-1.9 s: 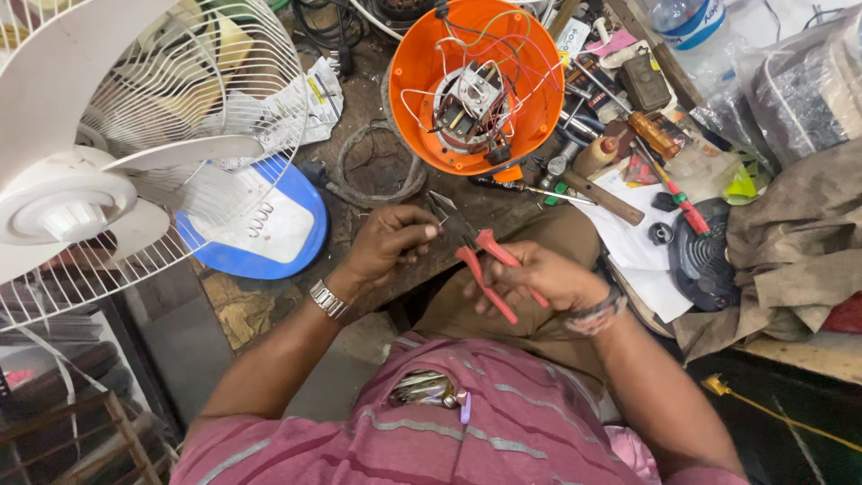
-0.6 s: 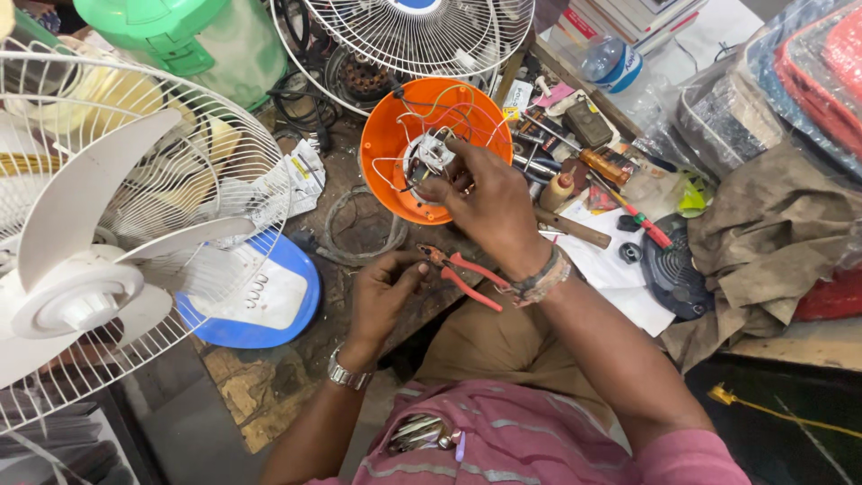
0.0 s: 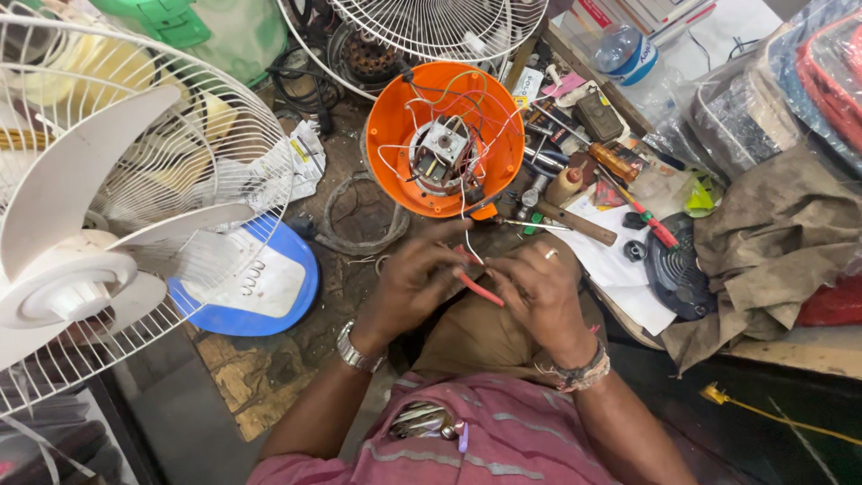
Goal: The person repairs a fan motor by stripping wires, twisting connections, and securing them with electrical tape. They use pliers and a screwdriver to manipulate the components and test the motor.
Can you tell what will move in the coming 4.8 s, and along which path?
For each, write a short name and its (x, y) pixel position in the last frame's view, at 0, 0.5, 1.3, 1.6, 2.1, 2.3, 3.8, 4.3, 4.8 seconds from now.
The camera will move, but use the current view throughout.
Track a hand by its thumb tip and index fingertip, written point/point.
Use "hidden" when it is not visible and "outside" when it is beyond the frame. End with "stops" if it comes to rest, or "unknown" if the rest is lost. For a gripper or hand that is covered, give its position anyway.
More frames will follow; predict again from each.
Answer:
thin white motor lead wire: (467, 236) (489, 223) (509, 214) (511, 213) (505, 209) (510, 205) (515, 209) (505, 199) (503, 199)
left hand: (459, 272)/(463, 260) (489, 229)/(491, 216) (503, 220)/(506, 208) (503, 217)/(505, 208) (504, 216)/(506, 206) (503, 209)/(504, 199) (512, 214)/(515, 202) (501, 205)/(503, 196) (501, 204)/(504, 194)
right hand: (496, 278)/(493, 264) (518, 247)/(518, 231) (527, 215)/(530, 208) (533, 197)/(527, 186) (520, 222)/(522, 197) (518, 226)/(518, 198) (526, 213)/(533, 204) (529, 215)/(528, 197) (521, 216)/(529, 200)

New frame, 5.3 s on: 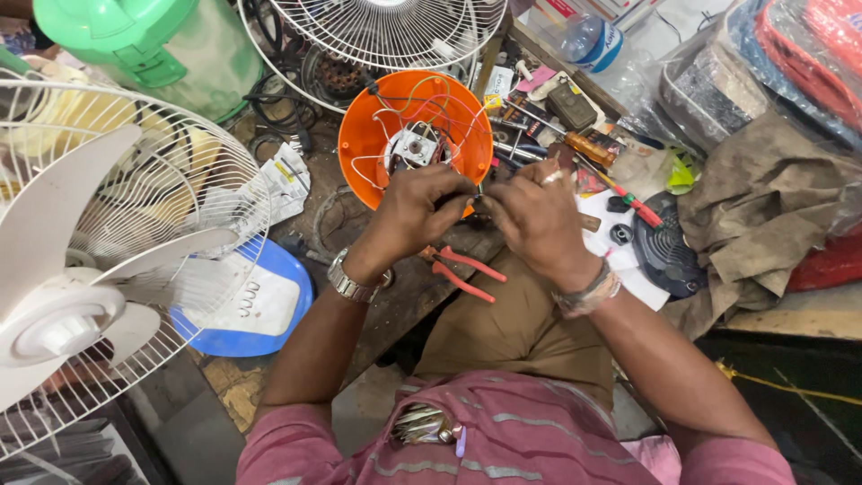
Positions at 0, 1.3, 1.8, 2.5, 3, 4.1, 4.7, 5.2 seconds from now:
right hand: (487, 206)/(492, 192) (500, 209)/(509, 180) (504, 181)/(514, 178) (499, 194)/(490, 188) (498, 193)/(493, 184) (495, 203)/(497, 178) (503, 203)/(497, 185) (502, 198)/(500, 181)

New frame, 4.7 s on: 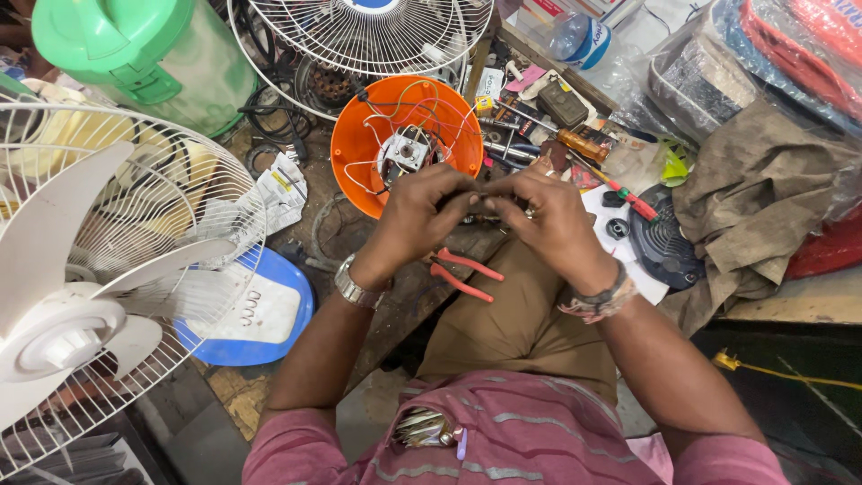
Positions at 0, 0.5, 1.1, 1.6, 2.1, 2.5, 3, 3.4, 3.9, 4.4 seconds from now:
roll of black electrical tape: (385, 276) (385, 276) (385, 276) (385, 276) (385, 276) (385, 276) (385, 276) (385, 276) (375, 280) (409, 274)
thin white motor lead wire: (480, 195) (481, 193) (476, 188) (458, 182) (449, 188) (444, 179) (447, 210) stops
left hand: (472, 197)/(474, 187) (473, 194)/(475, 187) (466, 192)/(461, 177) (452, 182)/(452, 185) (441, 190)/(443, 193) (440, 191)/(437, 189) (409, 255)/(398, 225) (429, 284)/(420, 277) (389, 302)/(388, 284) (415, 296)/(411, 280)
right hand: (495, 206)/(489, 188) (494, 201)/(492, 185) (493, 193)/(494, 181) (471, 191)/(471, 162) (463, 197)/(461, 169) (461, 194)/(454, 173) (554, 202)/(553, 180) (548, 269)/(547, 259) (490, 286)/(488, 277) (487, 281)/(484, 270)

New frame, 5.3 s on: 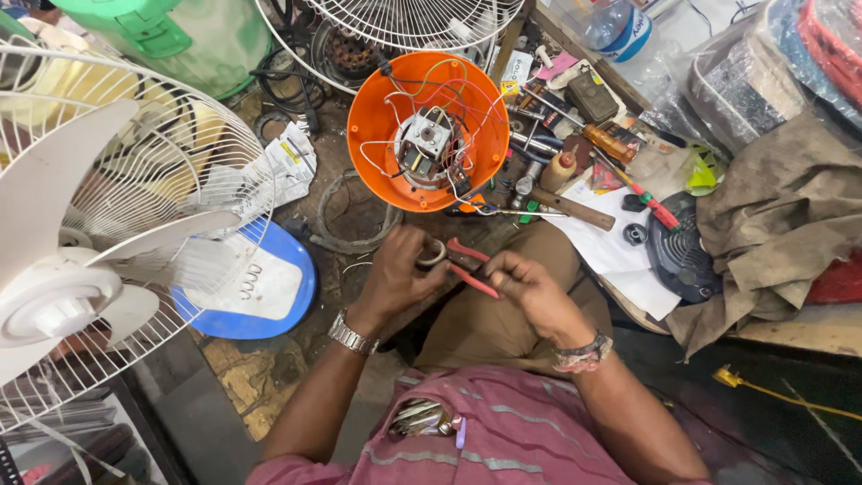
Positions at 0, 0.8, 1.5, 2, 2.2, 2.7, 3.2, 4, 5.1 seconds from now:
roll of black electrical tape: (430, 252) (433, 257) (457, 292) (476, 320) (433, 310) hidden hidden hidden (389, 268)
strip of black tape: hidden (481, 256) (489, 296) (497, 333) (542, 360) (540, 218) (544, 222) (467, 200) (424, 169)
thin white motor lead wire: (461, 197) (461, 197) (461, 197) (461, 197) (461, 197) (461, 197) (493, 206) (424, 180) (408, 197)
left hand: (447, 263)/(437, 242) (450, 261)/(444, 249) (476, 284)/(474, 274) (483, 340)/(480, 338) (439, 303)/(445, 307) (430, 261)/(427, 242) (490, 207)/(493, 196) (400, 179)/(408, 181) (401, 202)/(408, 199)
right hand: (492, 276)/(488, 275) (516, 256)/(508, 256) (482, 302)/(485, 255) (513, 336)/(514, 348) (572, 323)/(563, 347) (527, 254)/(540, 211) (541, 252)/(547, 218) (500, 202)/(500, 160) (423, 200)/(434, 130)

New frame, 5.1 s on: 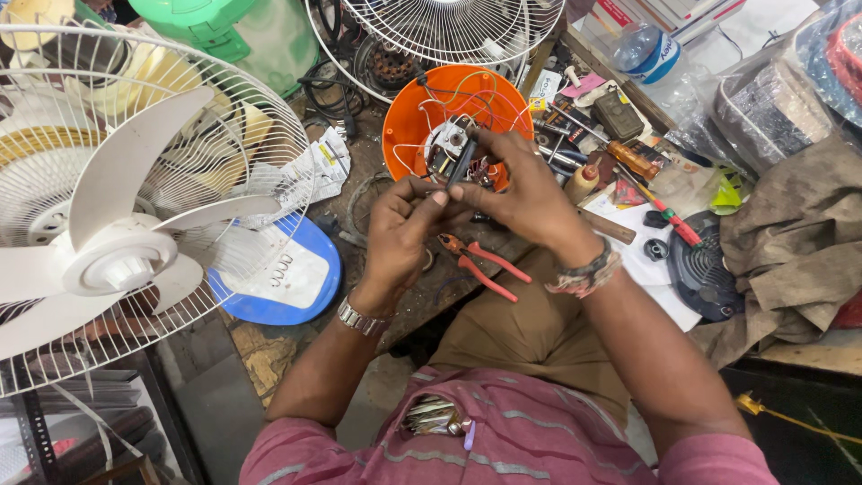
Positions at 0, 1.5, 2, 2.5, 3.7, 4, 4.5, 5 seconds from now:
strip of black tape: (462, 163) (424, 197) (430, 183) hidden (415, 185) (409, 194) (415, 193) (418, 191)
thin white motor lead wire: (444, 189) (420, 195) (421, 191) (412, 195) stops
left hand: (438, 193)/(445, 191) (412, 199)/(409, 199) (409, 206)/(405, 194) (403, 204)/(397, 193) (398, 191)/(392, 185) (395, 195)/(393, 182) (400, 189)/(395, 185) (400, 198)/(398, 183)
right hand: (458, 192)/(474, 127) (430, 197)/(423, 181) (424, 191)/(438, 189) (420, 203)/(415, 189) (434, 197)/(429, 179) (413, 200)/(413, 187) (426, 190)/(419, 175) (429, 187)/(434, 178)

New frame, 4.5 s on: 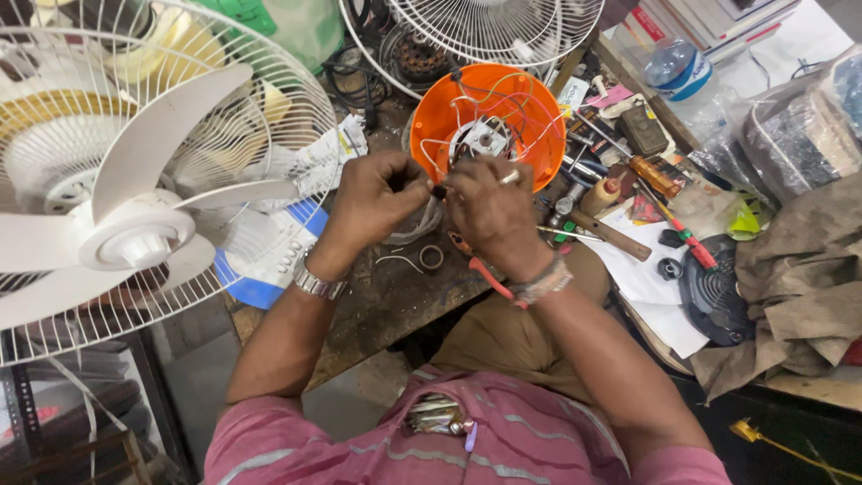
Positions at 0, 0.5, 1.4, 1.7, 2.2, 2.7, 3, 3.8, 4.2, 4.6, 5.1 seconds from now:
thin white motor lead wire: (432, 186) (437, 188) (440, 185) (446, 191) (446, 192) (450, 193) (444, 190) (511, 170) (517, 166) (525, 158) (518, 161)
left hand: (424, 186)/(419, 182) (425, 195)/(424, 180) (432, 187)/(426, 184) (437, 195)/(433, 186) (439, 194)/(435, 186) (440, 201)/(437, 192) (437, 195)/(430, 190) (519, 182)/(527, 157) (517, 165)/(518, 156) (508, 169)/(512, 162) (508, 163)/(514, 151)
right hand: (451, 190)/(448, 173) (455, 186)/(460, 178) (455, 197)/(452, 180) (461, 193)/(467, 183) (461, 207)/(461, 172) (466, 194)/(471, 165) (461, 206)/(453, 184) (522, 189)/(530, 169) (529, 175)/(531, 163) (539, 170)/(538, 159) (527, 173)/(525, 161)

